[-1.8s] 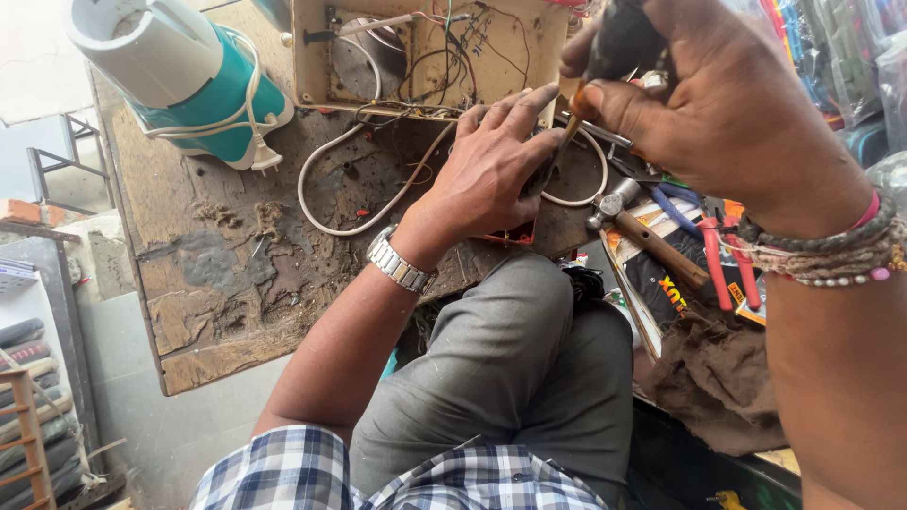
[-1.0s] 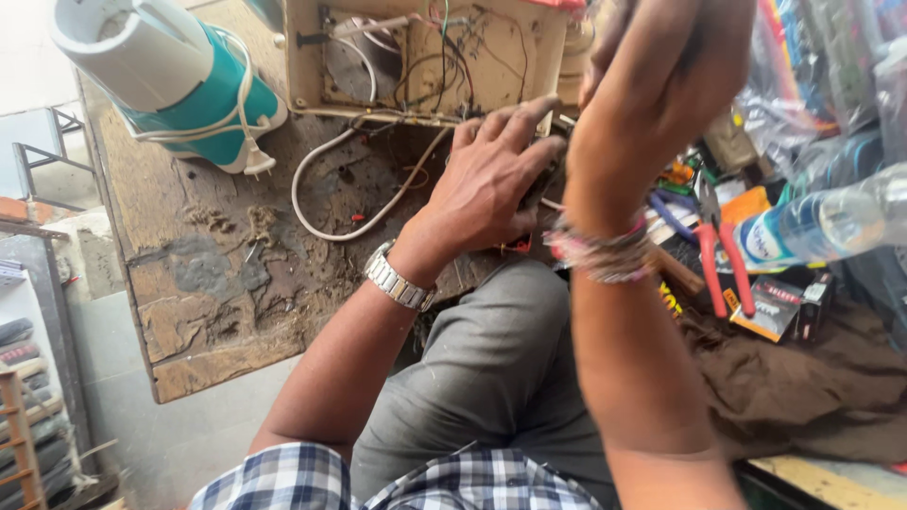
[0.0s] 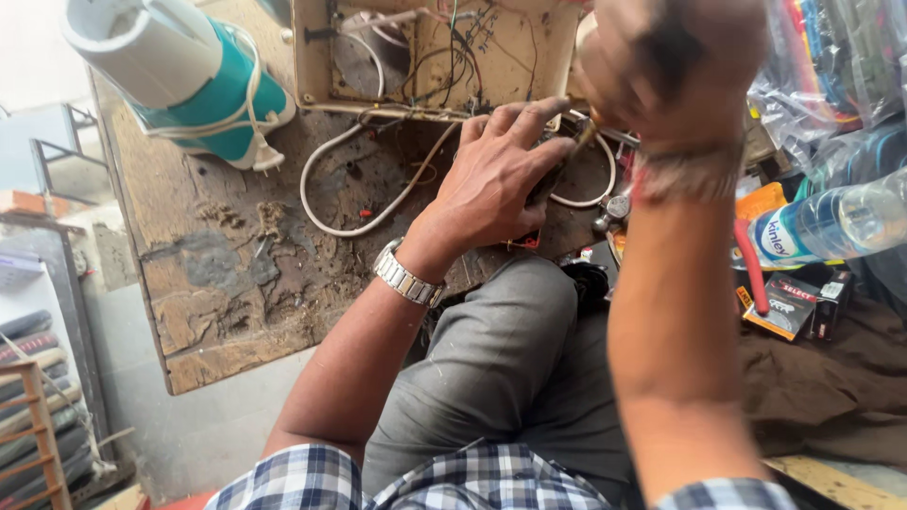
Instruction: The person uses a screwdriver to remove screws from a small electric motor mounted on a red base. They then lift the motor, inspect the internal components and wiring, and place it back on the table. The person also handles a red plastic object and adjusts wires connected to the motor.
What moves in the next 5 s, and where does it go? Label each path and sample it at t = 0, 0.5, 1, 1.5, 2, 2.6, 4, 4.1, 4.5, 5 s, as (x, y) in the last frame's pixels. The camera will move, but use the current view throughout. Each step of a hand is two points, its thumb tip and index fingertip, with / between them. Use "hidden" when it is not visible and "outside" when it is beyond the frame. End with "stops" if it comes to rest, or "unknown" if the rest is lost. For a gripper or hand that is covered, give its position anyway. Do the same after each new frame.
screwdriver with black and orange handle: (602, 113) (603, 129) (606, 117) (610, 114) (630, 110) (602, 122) (604, 116) (601, 117) (606, 104) (607, 90)
left hand: (537, 204)/(573, 144) (538, 211)/(571, 151) (536, 206)/(567, 150) (533, 207)/(566, 148) (532, 209)/(569, 157) (536, 209)/(560, 158) (536, 210)/(565, 159) (536, 208)/(566, 159) (535, 203)/(563, 155) (536, 210)/(567, 151)
right hand: outside/(643, 36) (664, 40)/(632, 66) (688, 12)/(624, 70) outside/(638, 26) outside/(729, 1) outside/(686, 23) outside/(631, 11) outside/(625, 4) outside outside/(657, 12)

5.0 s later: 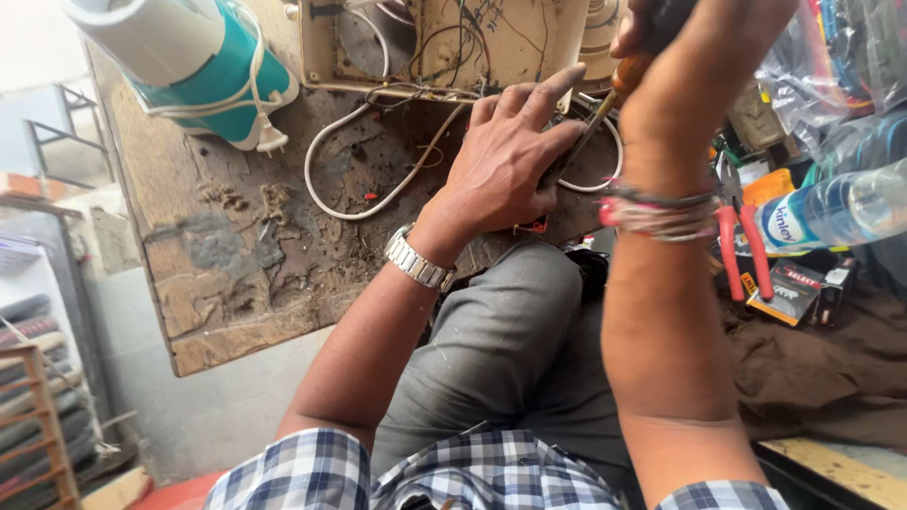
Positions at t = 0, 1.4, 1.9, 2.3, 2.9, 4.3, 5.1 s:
screwdriver with black and orange handle: (629, 71) (642, 97) (642, 96) (627, 91) (623, 97) (648, 91) (636, 95)
right hand: outside outside/(705, 47) outside outside/(679, 20) outside outside/(732, 7) outside/(695, 14)

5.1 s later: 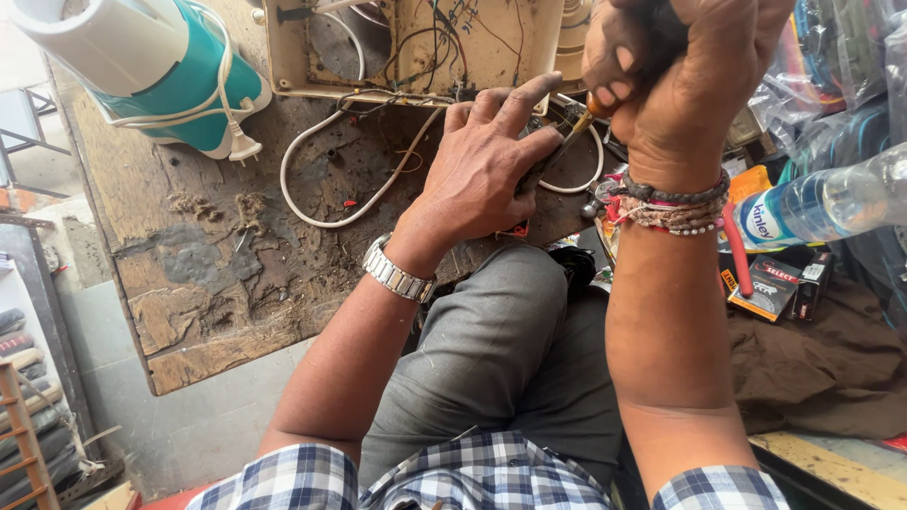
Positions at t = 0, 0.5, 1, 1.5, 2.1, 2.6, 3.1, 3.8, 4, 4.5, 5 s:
screwdriver with black and orange handle: (605, 99) (601, 88) (599, 99) (608, 101) (602, 94) (605, 108) (609, 90) (617, 98) (623, 106) (627, 93) (635, 99)
left hand: (526, 187)/(551, 146) (524, 191)/(551, 145) (524, 204)/(552, 148) (528, 195)/(554, 144) (528, 196)/(551, 146) (531, 204)/(561, 140) (532, 173)/(551, 137) (533, 187)/(558, 141) (533, 180)/(552, 145) (535, 170)/(552, 135) (537, 166)/(559, 130)
right hand: outside/(658, 18) outside/(651, 3) outside/(642, 7) outside/(623, 3) outside/(629, 19) outside/(625, 41) outside outside outside/(627, 23) outside/(665, 7) outside/(716, 6)

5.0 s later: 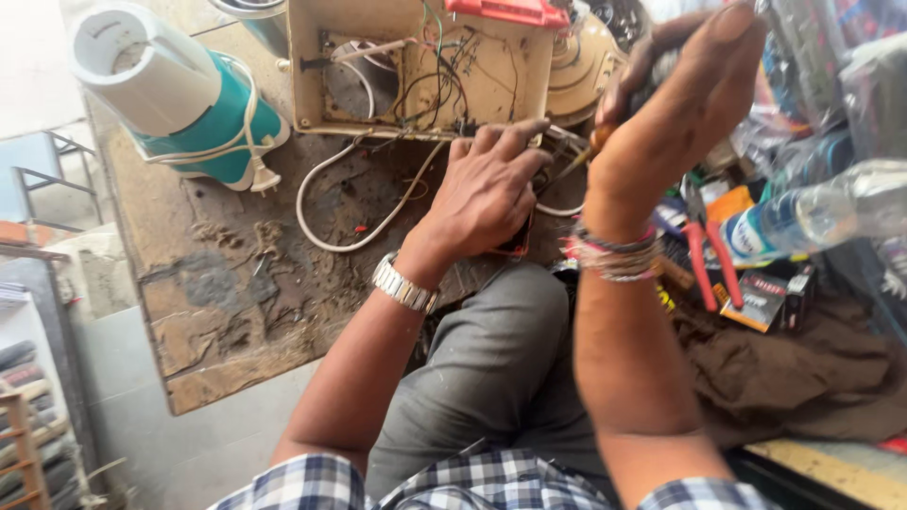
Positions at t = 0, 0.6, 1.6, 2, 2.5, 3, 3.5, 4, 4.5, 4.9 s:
screwdriver with black and orange handle: (604, 133) (571, 147) (558, 127) (561, 145) (548, 139) (563, 146) (554, 160) (529, 180) (538, 146) (551, 169)
left hand: (527, 192)/(546, 159) (526, 196)/(543, 165) (535, 195)/(527, 176) (525, 198)/(525, 177) (494, 211)/(525, 162) (507, 226)/(533, 139) (511, 221)/(537, 144) (511, 224)/(530, 137) (514, 219)/(528, 133) (515, 213)/(527, 129)
right hand: (732, 19)/(667, 54) (649, 21)/(636, 51) (582, 106)/(610, 37) (577, 129)/(600, 58) (542, 122)/(575, 23) (617, 93)/(571, 120) (587, 84)/(547, 106) (570, 71)/(545, 84) (561, 71)/(529, 89) (594, 64)/(567, 92)

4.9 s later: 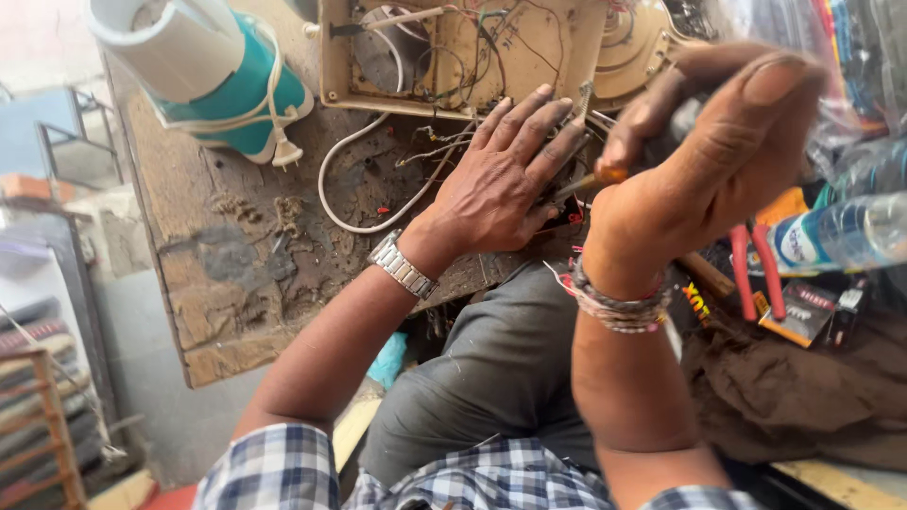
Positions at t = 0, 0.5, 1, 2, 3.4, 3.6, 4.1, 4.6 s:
screwdriver with black and orange handle: (616, 170) (666, 130) (645, 158) (634, 136) (822, 258) (817, 272) (810, 288) (673, 258)
left hand: (555, 208)/(578, 118) (553, 211)/(581, 121) (548, 215)/(580, 120) (554, 215)/(579, 120) (576, 178)/(534, 130) (565, 175)/(539, 137) (553, 187)/(540, 129) (562, 189)/(545, 133)
right hand: (687, 52)/(643, 83) (655, 32)/(634, 56) (738, 85)/(647, 114) (716, 34)/(612, 83) outside outside outside (820, 268)/(765, 249)

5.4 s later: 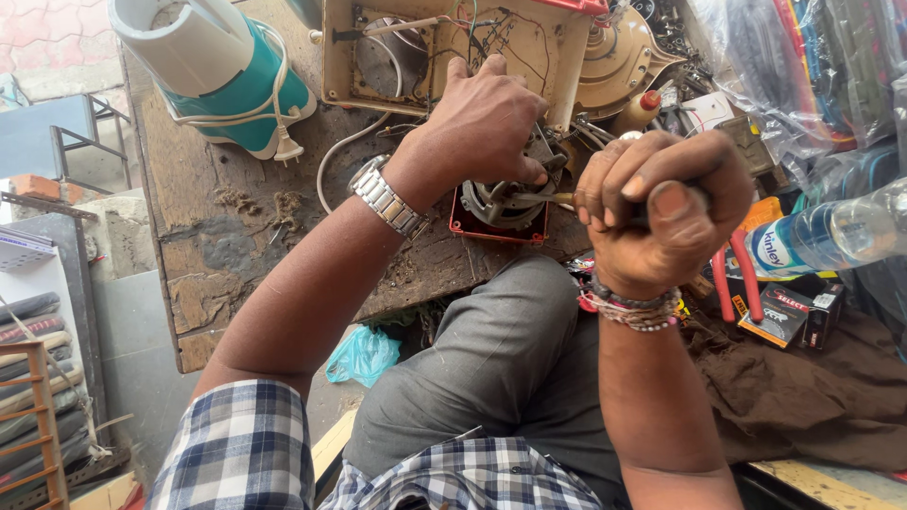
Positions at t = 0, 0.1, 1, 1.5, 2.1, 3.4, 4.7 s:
screwdriver with black and orange handle: (595, 205) (607, 203) (655, 150) (642, 140) (625, 116) (603, 137) (626, 117)
left hand: (537, 181)/(528, 127) (532, 179)/(527, 126) (584, 191)/(587, 173) (578, 190)/(580, 169) (576, 183)/(558, 174) (569, 185)/(574, 173) (568, 178)/(570, 163)
right hand: (677, 189)/(649, 186) (708, 190)/(671, 184) (723, 93)/(684, 111) (699, 62)/(659, 91) (590, 122)/(633, 50) (603, 149)/(612, 84) (608, 118)/(655, 64)

